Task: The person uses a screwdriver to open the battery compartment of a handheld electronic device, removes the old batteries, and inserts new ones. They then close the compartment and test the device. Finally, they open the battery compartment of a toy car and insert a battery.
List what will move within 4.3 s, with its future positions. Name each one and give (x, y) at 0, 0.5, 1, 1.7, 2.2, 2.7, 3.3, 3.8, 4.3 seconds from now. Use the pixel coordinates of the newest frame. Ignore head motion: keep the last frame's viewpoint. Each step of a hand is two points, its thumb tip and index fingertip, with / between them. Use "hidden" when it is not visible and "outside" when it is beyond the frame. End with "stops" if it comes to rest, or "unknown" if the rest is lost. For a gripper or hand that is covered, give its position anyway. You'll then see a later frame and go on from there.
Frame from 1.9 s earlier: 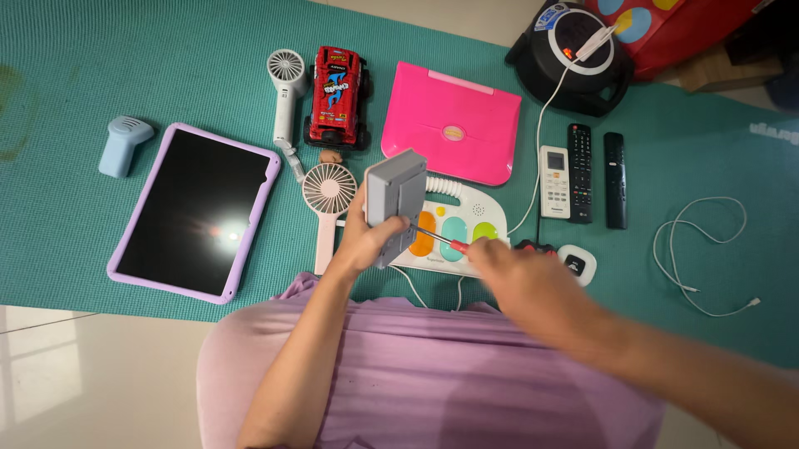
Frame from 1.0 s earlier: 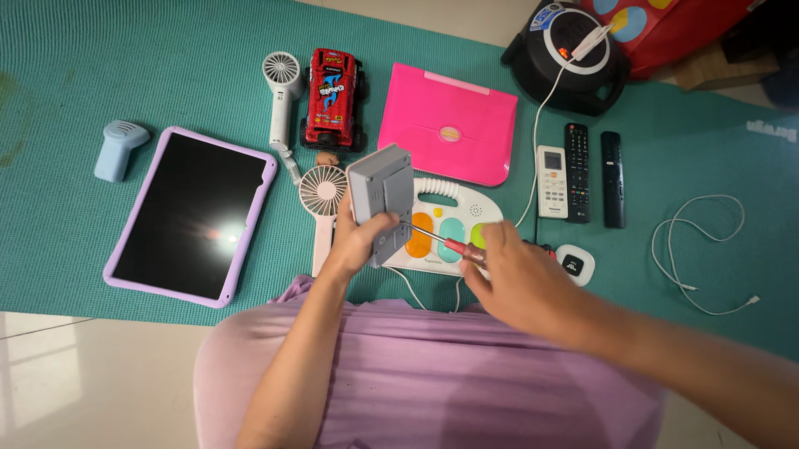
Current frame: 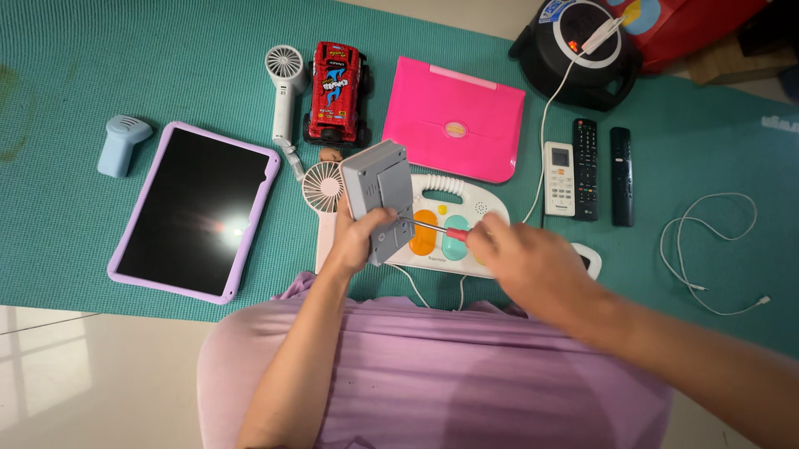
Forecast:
pink and gray handheld game console: (380, 201) (381, 204) (383, 205) (383, 205) (384, 204) (380, 203) (390, 208) (406, 216) (400, 200)
red-handled screwdriver: (459, 234) (458, 238) (461, 237) (459, 241) (458, 239) (465, 241) (468, 250) (451, 248) (476, 262)
gray battery cover: (393, 188) (393, 191) (397, 191) (395, 190) (396, 189) (394, 188) (404, 192) (417, 203) (414, 187)
left hand: (388, 214)/(387, 187) (388, 215)/(389, 193) (392, 214)/(389, 188) (392, 215)/(390, 191) (393, 215)/(386, 188) (390, 215)/(385, 185) (397, 211)/(398, 190) (405, 199)/(398, 190) (403, 198)/(387, 186)
right hand: (486, 252)/(481, 237) (469, 254)/(478, 251) (475, 253)/(492, 251) (463, 260)/(475, 247) (473, 254)/(476, 232) (490, 238)/(469, 247) (479, 264)/(481, 261) (498, 273)/(475, 241) (501, 294)/(501, 256)

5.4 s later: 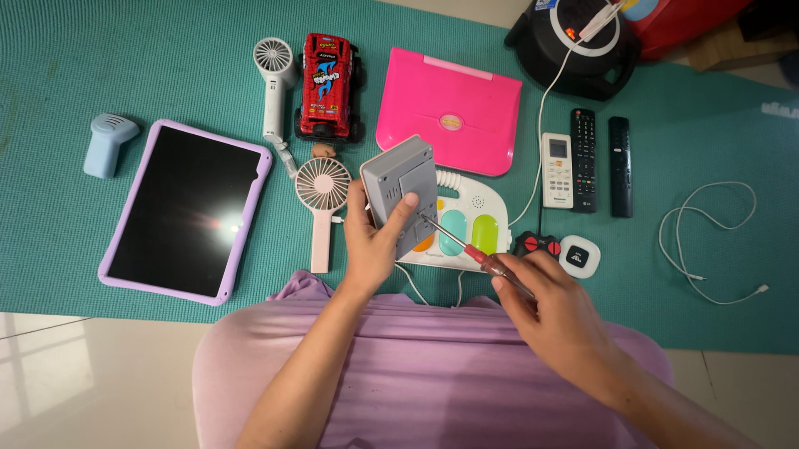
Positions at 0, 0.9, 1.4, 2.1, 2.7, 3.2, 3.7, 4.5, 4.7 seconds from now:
red-handled screwdriver: (478, 256) (477, 249) (467, 245) (467, 238) (470, 238) (466, 252) (464, 245) (467, 238) (467, 237)
right hand: (496, 286)/(500, 256) (498, 277)/(503, 269) (510, 265)/(492, 248) (499, 259)/(495, 243) (488, 246)/(488, 234) (469, 266)/(474, 260) (469, 265)/(475, 239) (475, 252)/(466, 235) (479, 250)/(467, 234)

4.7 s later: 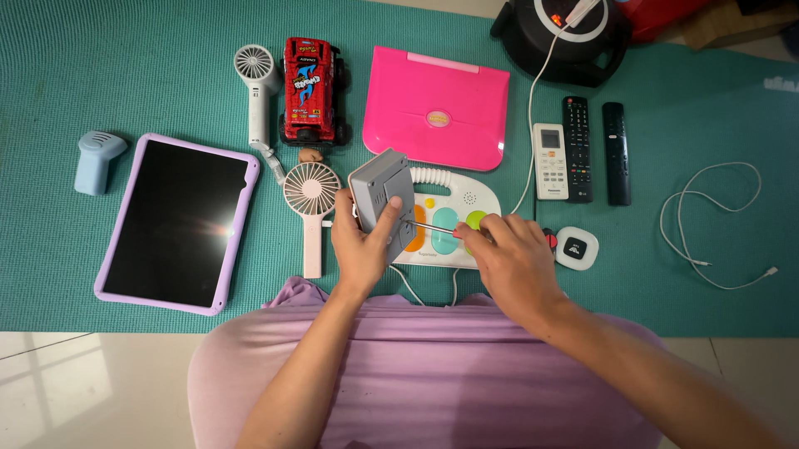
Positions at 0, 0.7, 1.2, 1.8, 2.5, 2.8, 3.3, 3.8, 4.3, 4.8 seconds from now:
pink and gray handheld game console: (383, 203) (404, 222) (401, 230) (410, 229) (419, 230) (416, 230) (400, 229) (400, 225) (404, 233) (406, 233)
red-handled screwdriver: (457, 233) (453, 232) (431, 249) (528, 192) (489, 185) (447, 220) (485, 194) (471, 211) (453, 211) (438, 213)
gray battery cover: (398, 191) (415, 205) (412, 211) (419, 209) (430, 209) (432, 208) (458, 204) (447, 225) hidden hidden
left hand: (396, 200)/(373, 198) (409, 214)/(389, 212) (408, 218)/(386, 219) (406, 208)/(399, 205) (409, 210)/(403, 207) (411, 214)/(400, 216) (398, 212)/(387, 207) (393, 211)/(388, 196) (398, 216)/(394, 208) (400, 215)/(394, 212)
right hand: (470, 245)/(457, 229) (430, 241)/(437, 234) (432, 257)/(428, 244) (513, 197)/(517, 194) (471, 199)/(478, 185) (421, 234)/(437, 196) (466, 207)/(481, 202) (456, 223)/(472, 219) (436, 212)/(432, 186) (422, 218)/(434, 195)

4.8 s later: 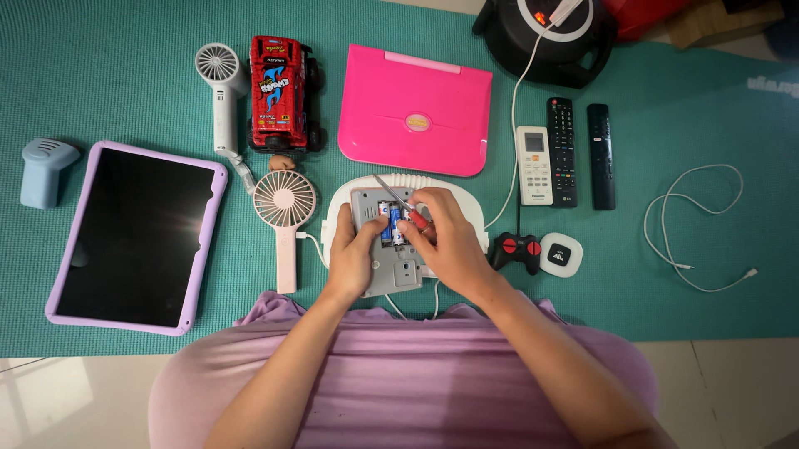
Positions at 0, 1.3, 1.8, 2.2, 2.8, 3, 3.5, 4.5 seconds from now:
pink and gray handheld game console: (386, 239) (385, 241) (382, 240) (387, 241) (400, 244) (402, 242) (390, 230) (395, 243)
red-handled screwdriver: (418, 220) (414, 237) (415, 235) (417, 228) (417, 228) (441, 205) (504, 151) (408, 219)
blue and white AA battery: (386, 221) (385, 219) (381, 219) (390, 226) (399, 222) (402, 221) (388, 213) (391, 222)
blue and white AA battery: (397, 226) (395, 221) (397, 219) hidden hidden hidden hidden (497, 166)
blue and white AA battery: hidden hidden hidden (409, 217) (415, 216) (430, 200) (491, 154) (489, 158)
left hand: (380, 219)/(374, 216) (372, 214)/(376, 212) (368, 213)/(371, 215) (378, 217)/(373, 219) (402, 227)/(378, 236) (400, 225)/(379, 231) (380, 213)/(369, 215) (375, 206)/(374, 220)
right hand: (402, 225)/(413, 200) (398, 247)/(400, 206) (396, 250)/(403, 229) (400, 236)/(420, 213) (416, 238)/(433, 231) (430, 215)/(440, 205) (488, 157)/(503, 157) (392, 232)/(397, 204)

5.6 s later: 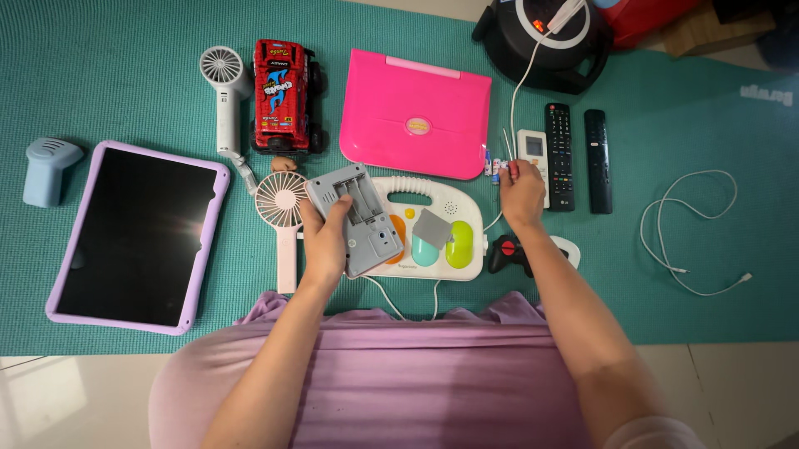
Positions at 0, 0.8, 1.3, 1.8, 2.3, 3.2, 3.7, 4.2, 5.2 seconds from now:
pink and gray handheld game console: (355, 220) (363, 224) (377, 224) (390, 225) (390, 226) (385, 227) (385, 234) (390, 215) (388, 267)
red-handled screwdriver: (513, 170) (441, 227) (464, 194) (445, 209) (445, 209) (443, 211) (436, 210) (403, 232) (457, 216)
gray battery cover: (432, 228) (427, 223) (421, 204) (399, 211) (398, 211) (390, 210) (387, 215) hidden hidden
left hand: (343, 200)/(333, 200) (337, 206)/(340, 207) (374, 214)/(353, 198) (382, 217)/(366, 218) (383, 217)/(365, 219) (388, 223)/(358, 213) (384, 228)/(359, 213) (365, 206)/(399, 209) (389, 231)/(392, 213)
right hand: (502, 171)/(511, 169) (437, 240)/(438, 219) (446, 201)/(444, 203) (421, 210)/(420, 214) (420, 209)/(418, 212) (409, 215)/(415, 217) (406, 218)/(404, 216) (392, 245)/(396, 234) (437, 223)/(421, 214)

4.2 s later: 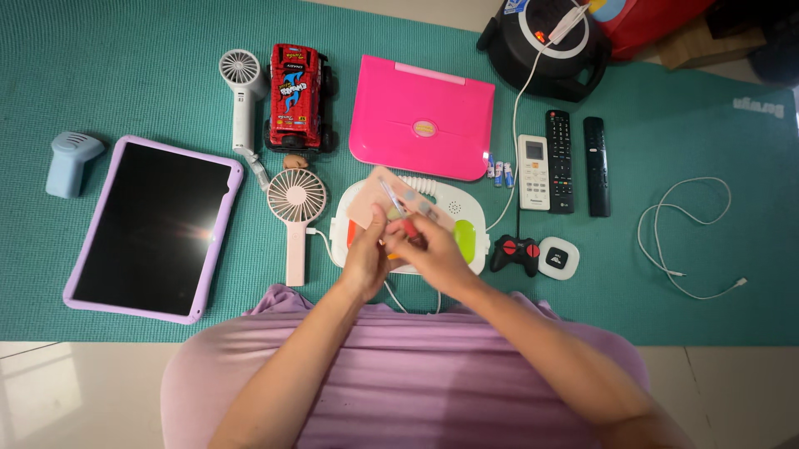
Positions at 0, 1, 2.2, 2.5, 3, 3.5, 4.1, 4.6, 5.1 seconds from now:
pink and gray handheld game console: (397, 212) (395, 262) (404, 198) (403, 198) (410, 200) (398, 211) (407, 219) (404, 220) (336, 184)
red-handled screwdriver: (409, 228) (463, 212) (474, 209) (475, 209) (485, 217) (427, 278) (434, 245) (446, 218) (439, 232)
gray battery cover: hidden hidden hidden hidden hidden (391, 223) (401, 239) (407, 244) (432, 221)
left hand: (374, 203)/(405, 207) (398, 226)/(399, 210) (344, 189)/(376, 195) (341, 187)/(378, 193) (379, 205)/(340, 169) (369, 213)/(387, 189) (394, 233)/(395, 192) (395, 226)/(397, 194) (308, 183)/(329, 168)
right hand: (399, 241)/(403, 230) (444, 219)/(428, 211) (460, 199)/(456, 215) (463, 196)/(458, 214) (450, 208)/(453, 200) (402, 263)/(406, 240) (416, 240)/(418, 204) (423, 231)/(432, 217) (433, 232)/(439, 226)

